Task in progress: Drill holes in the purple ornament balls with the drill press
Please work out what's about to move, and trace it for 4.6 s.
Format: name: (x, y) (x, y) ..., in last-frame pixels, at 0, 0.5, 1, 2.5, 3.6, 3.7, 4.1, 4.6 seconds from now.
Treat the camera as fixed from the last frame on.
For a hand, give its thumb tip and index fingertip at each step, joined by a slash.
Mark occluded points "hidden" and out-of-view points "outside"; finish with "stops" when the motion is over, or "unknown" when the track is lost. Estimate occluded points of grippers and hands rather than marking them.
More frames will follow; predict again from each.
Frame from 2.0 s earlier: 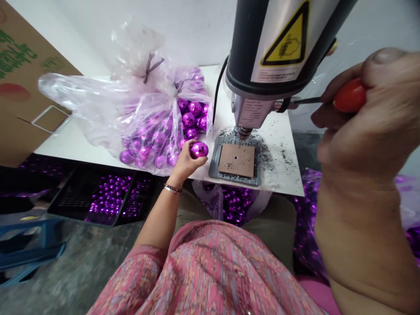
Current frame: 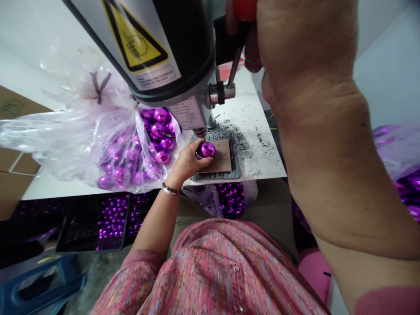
drill press lever with red knob: hidden hidden (255, 73) (237, 129) (259, 76) (262, 70) (257, 80) (263, 77)
purple ornament ball: (207, 151) (212, 150) (214, 150) (215, 151) hidden hidden hidden hidden
purple ornament ball: (167, 144) (167, 144) (167, 144) (167, 144) (167, 144) (167, 144) (168, 154) (162, 173)
left hand: (207, 158)/(206, 141) (218, 156)/(213, 142) (220, 157)/(213, 141) (222, 157)/(214, 142) (101, 222)/(104, 218) (104, 207)/(98, 203) (174, 155)/(178, 142) (177, 167)/(180, 152)

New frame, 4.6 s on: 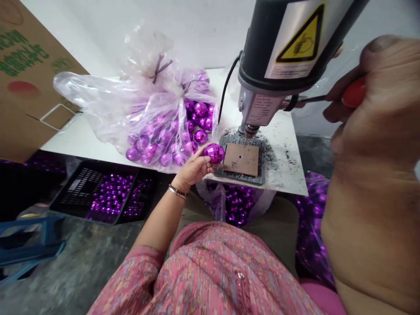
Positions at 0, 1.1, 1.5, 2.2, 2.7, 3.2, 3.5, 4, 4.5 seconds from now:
drill press lever with red knob: (354, 93) (348, 91) (346, 98) (317, 125) (312, 132) (309, 133) (332, 120) (317, 133) (305, 140)
purple ornament ball: (214, 154) (237, 151) (241, 151) stops
left hand: (213, 156)/(213, 144) (241, 158)/(238, 143) (246, 161)/(244, 146) (247, 161)/(244, 146) (246, 160)/(243, 144) stops

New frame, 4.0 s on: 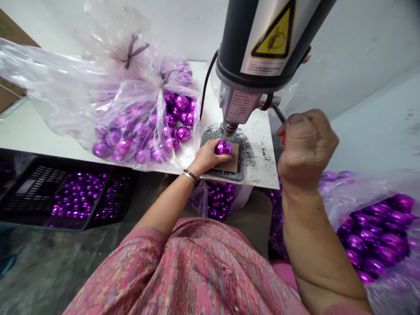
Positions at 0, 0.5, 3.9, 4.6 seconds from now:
drill press lever with red knob: (286, 134) (276, 140) (313, 96) (292, 112)
purple ornament ball: (183, 133) (183, 133) (223, 150) (222, 149)
right hand: (291, 116)/(282, 137) (275, 135)/(265, 145) (335, 40)/(311, 82) (290, 100)/(293, 122)

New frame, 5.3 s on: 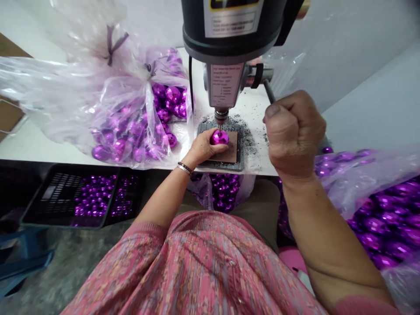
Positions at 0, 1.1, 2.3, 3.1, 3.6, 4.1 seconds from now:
drill press lever with red knob: (277, 114) (314, 62) (301, 77) hidden hidden (314, 44)
purple ornament ball: (219, 139) (225, 171) hidden hidden hidden hidden
purple ornament ball: (170, 140) (170, 140) (206, 137) (212, 137) (219, 140) (219, 138)
left hand: (225, 147)/(221, 140) (227, 181)/(226, 154) (212, 139)/(208, 132) (218, 141)/(212, 130) (223, 148)/(220, 132) (227, 144)/(219, 134)
right hand: (270, 103)/(265, 123) outside/(295, 50) (311, 15)/(291, 72) unknown

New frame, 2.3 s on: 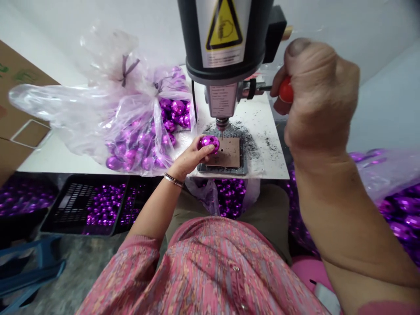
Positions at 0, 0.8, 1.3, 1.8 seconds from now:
drill press lever with red knob: (287, 90) hidden hidden (293, 64)
purple ornament ball: (209, 144) (216, 144) (222, 147) (222, 145)
left hand: (215, 146)/(211, 139) (222, 148)/(215, 137) (226, 154)/(223, 139) (230, 150)/(222, 140)

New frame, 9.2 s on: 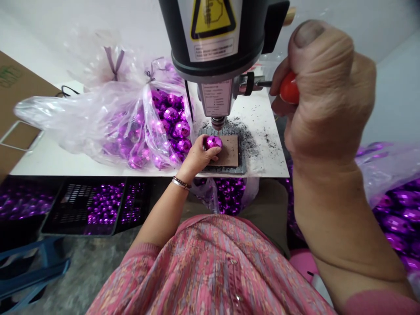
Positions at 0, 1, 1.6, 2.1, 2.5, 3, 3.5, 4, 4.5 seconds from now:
drill press lever with red knob: (290, 88) (289, 92) (276, 113) (267, 126) (268, 127) (302, 67) (302, 70) (297, 82) (293, 84)
purple ornament ball: (213, 144) (221, 144) (221, 143) (222, 144) (222, 144) (221, 146) hidden hidden hidden
purple ornament ball: hidden hidden hidden hidden hidden hidden (181, 131) (183, 130) (200, 148)
left hand: (219, 148)/(213, 137) (225, 150)/(219, 134) (227, 151)/(221, 143) (228, 150)/(221, 141) (227, 150)/(221, 142) (226, 153)/(222, 141) (206, 154)/(205, 141) (190, 135)/(180, 124) (206, 150)/(201, 139)
right hand: (294, 19)/(275, 77) (300, 33)/(274, 87) (270, 88)/(273, 113) (267, 112)/(261, 127) (265, 121)/(255, 131) (309, 9)/(285, 70) (301, 5)/(287, 60) (307, 14)/(289, 72) (298, 21)/(280, 84)

